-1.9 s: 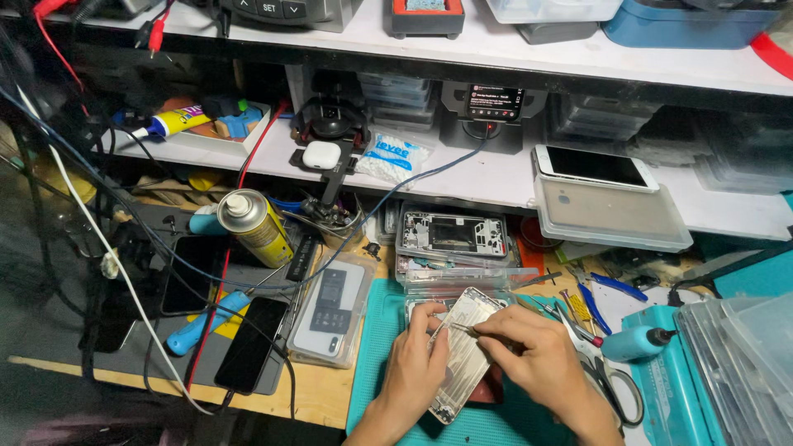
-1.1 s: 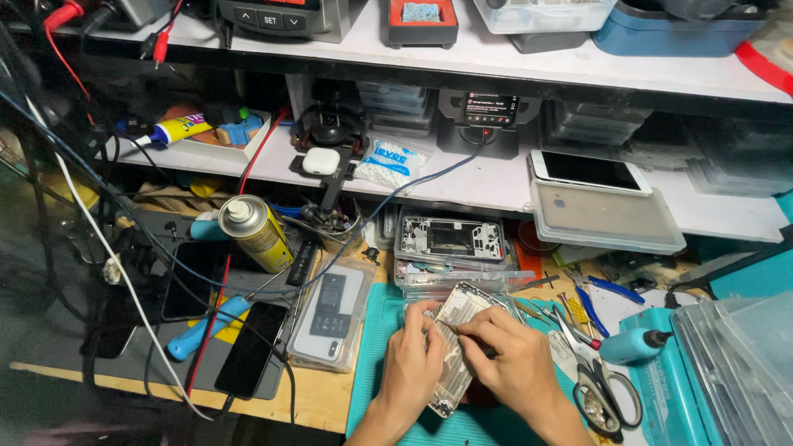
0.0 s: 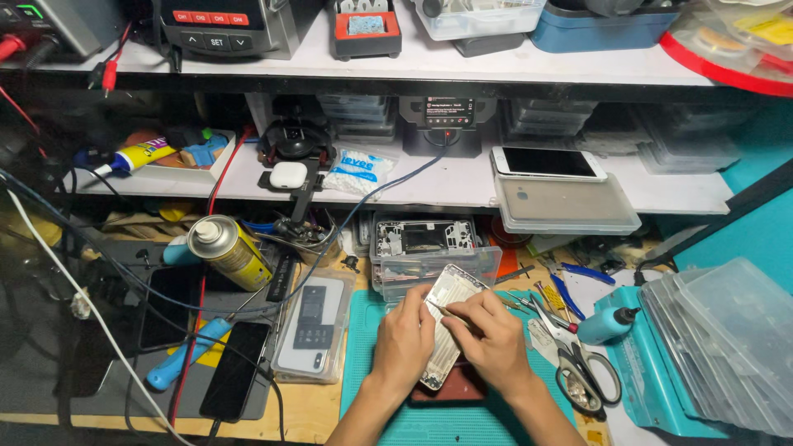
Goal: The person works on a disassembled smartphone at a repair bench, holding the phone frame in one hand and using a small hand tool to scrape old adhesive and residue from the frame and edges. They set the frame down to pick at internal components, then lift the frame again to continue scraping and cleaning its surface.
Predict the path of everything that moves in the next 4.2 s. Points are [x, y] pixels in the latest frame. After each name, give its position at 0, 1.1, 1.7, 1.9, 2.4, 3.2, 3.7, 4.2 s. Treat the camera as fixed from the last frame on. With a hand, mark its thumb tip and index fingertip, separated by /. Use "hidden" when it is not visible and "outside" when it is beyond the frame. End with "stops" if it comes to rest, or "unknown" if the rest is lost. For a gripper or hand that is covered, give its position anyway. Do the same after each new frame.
gold metal phone frame: [445, 328] [455, 330] [446, 331] [448, 330] [443, 328] [407, 328] [390, 329] [389, 332]
small brass-handled hand tool: [457, 317] [470, 322] [458, 323] [457, 317] [454, 322] [493, 310] [500, 304] [488, 303]
left hand: [425, 303]/[427, 288] [435, 311]/[444, 286] [426, 310]/[435, 287] [426, 312]/[432, 289] [419, 311]/[425, 288] [383, 310]/[387, 291] [374, 310]/[384, 292] [374, 315]/[386, 299]
right hand: [447, 321]/[451, 308] [456, 322]/[463, 313] [447, 320]/[453, 311] [447, 319]/[453, 312] [447, 324]/[449, 310] [492, 312]/[476, 304] [486, 310]/[476, 295] [479, 308]/[476, 313]

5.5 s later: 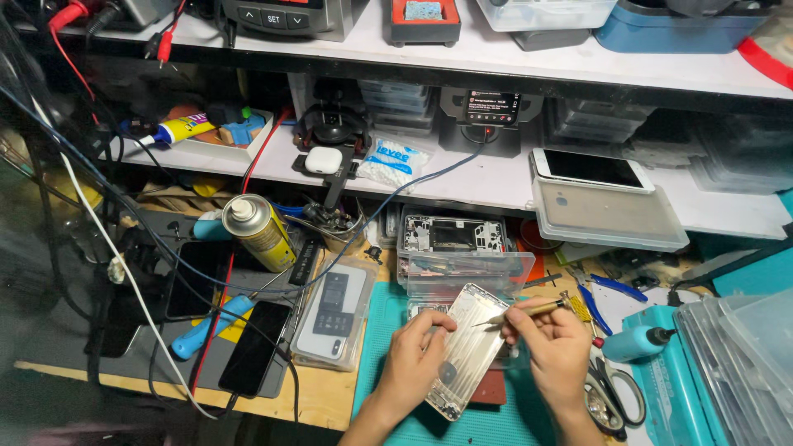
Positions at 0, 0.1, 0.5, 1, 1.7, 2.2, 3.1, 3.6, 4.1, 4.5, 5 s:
gold metal phone frame: [465, 352] [468, 351] [469, 351] [468, 347] [462, 342] stops
small brass-handled hand tool: [522, 313] [519, 314] [512, 318] [512, 315] [502, 325] [488, 336] stops
left hand: [442, 331]/[449, 327] [454, 334]/[454, 325] [463, 343]/[457, 330] [455, 333]/[453, 331] [448, 328]/[447, 325] [446, 328]/[448, 320] [447, 330]/[450, 322] stops
right hand: [516, 313]/[516, 306] [511, 315]/[511, 310] [504, 319]/[505, 313] [510, 316]/[510, 309] [494, 332]/[491, 316] [482, 341]/[482, 325] [481, 343]/[481, 329] stops

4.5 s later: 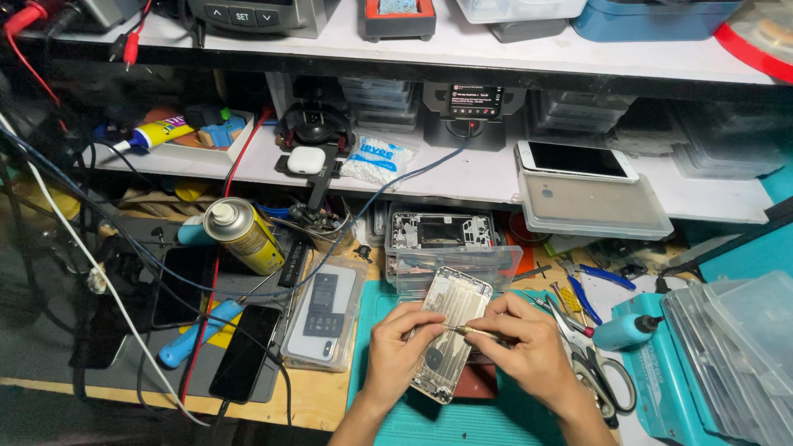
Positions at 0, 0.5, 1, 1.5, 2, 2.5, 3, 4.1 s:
small brass-handled hand tool: [481, 333] [481, 334] [482, 334] [473, 329] [465, 330] [462, 329] [471, 326] [476, 330]
left hand: [439, 329]/[441, 318] [440, 330]/[439, 320] [438, 328]/[439, 320] [427, 324]/[416, 295] [426, 321]/[418, 297] [426, 321]/[418, 297] [438, 316]/[438, 295] [442, 319]/[434, 323]
right hand: [474, 340]/[472, 324] [475, 338]/[473, 325] [475, 339]/[473, 325] [466, 332]/[466, 318] [457, 331]/[458, 317] [454, 331]/[456, 318] [462, 327]/[464, 312] [463, 331]/[468, 319]

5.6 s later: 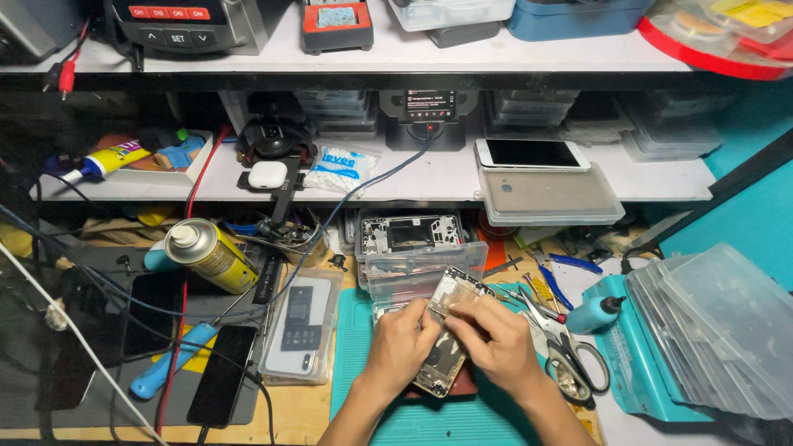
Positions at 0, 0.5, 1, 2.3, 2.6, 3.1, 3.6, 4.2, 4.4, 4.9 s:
gold metal phone frame: [447, 332] [447, 329] [443, 328] [371, 325] [371, 325] [417, 329] [449, 332] stops
small brass-handled hand tool: [461, 322] [460, 321] [457, 321] [479, 332] [459, 338] [482, 333] [479, 340] stops
left hand: [431, 315]/[427, 317] [431, 312]/[429, 312] [427, 313]/[422, 314] [357, 332]/[338, 291] [360, 336]/[348, 299] [413, 345]/[408, 331] [441, 342]/[436, 334] stops
right hand: [451, 324]/[456, 310] [448, 325]/[453, 310] [445, 324]/[449, 311] [468, 340]/[465, 329] [448, 345]/[445, 335] [472, 343]/[463, 328] [469, 348]/[461, 332] stops

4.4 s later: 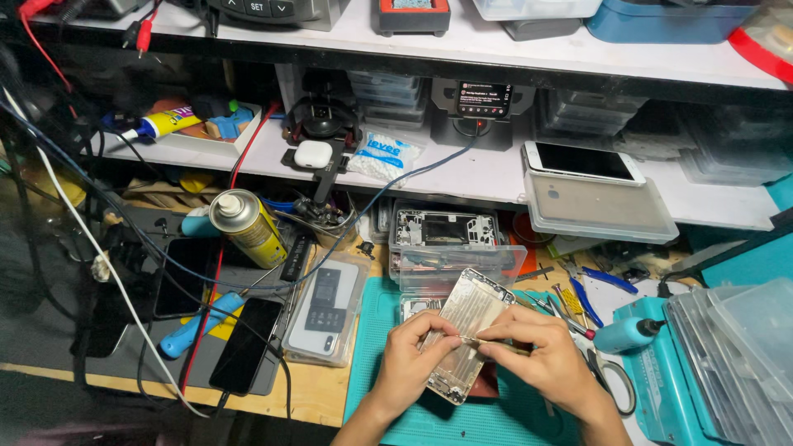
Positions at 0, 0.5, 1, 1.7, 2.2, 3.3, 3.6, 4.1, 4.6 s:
gold metal phone frame: [468, 336] [465, 337] [463, 337] [465, 336] [464, 336] [463, 337] [464, 336] [464, 338] [456, 324]
small brass-handled hand tool: [499, 346] [499, 346] [498, 346] [499, 344] [498, 345] [497, 344] [497, 345] [497, 345] [487, 332]
left hand: [457, 342]/[453, 337] [456, 343]/[453, 334] [452, 341]/[450, 336] [454, 341]/[452, 335] [452, 340]/[451, 334] [452, 342]/[450, 331] [453, 342]/[451, 335] [451, 342]/[449, 336] [432, 324]/[422, 284]
right hand: [489, 351]/[483, 336] [488, 351]/[483, 338] [485, 351]/[480, 336] [486, 350]/[480, 335] [486, 351]/[480, 336] [486, 351]/[481, 336] [486, 351]/[480, 337] [486, 351]/[480, 338] [478, 337]/[476, 321]

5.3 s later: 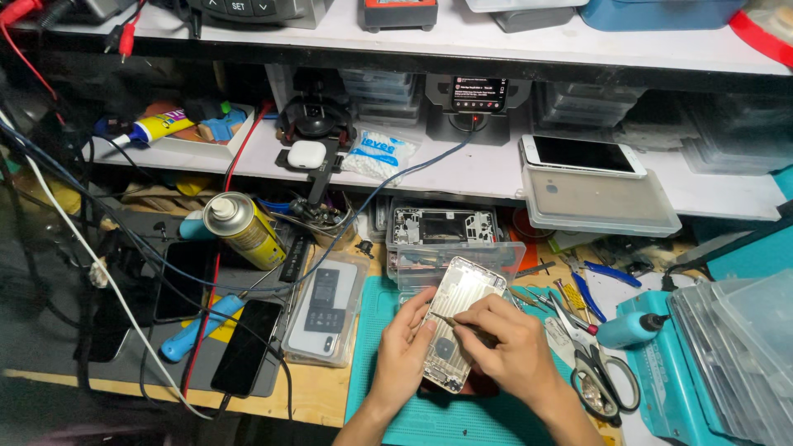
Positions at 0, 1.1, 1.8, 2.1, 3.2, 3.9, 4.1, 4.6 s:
gold metal phone frame: [458, 325] [459, 325] [460, 323] [460, 322] [460, 323] [476, 325] stops
left hand: [434, 323]/[435, 290] [434, 322]/[436, 291] [437, 324]/[434, 289] [438, 324]/[434, 290] [437, 321]/[442, 294] [453, 313]/[456, 289] stops
right hand: [460, 330]/[459, 317] [461, 329]/[460, 317] [461, 330]/[460, 318] [460, 331]/[460, 318] [462, 330]/[462, 316] [475, 330]/[479, 317] stops

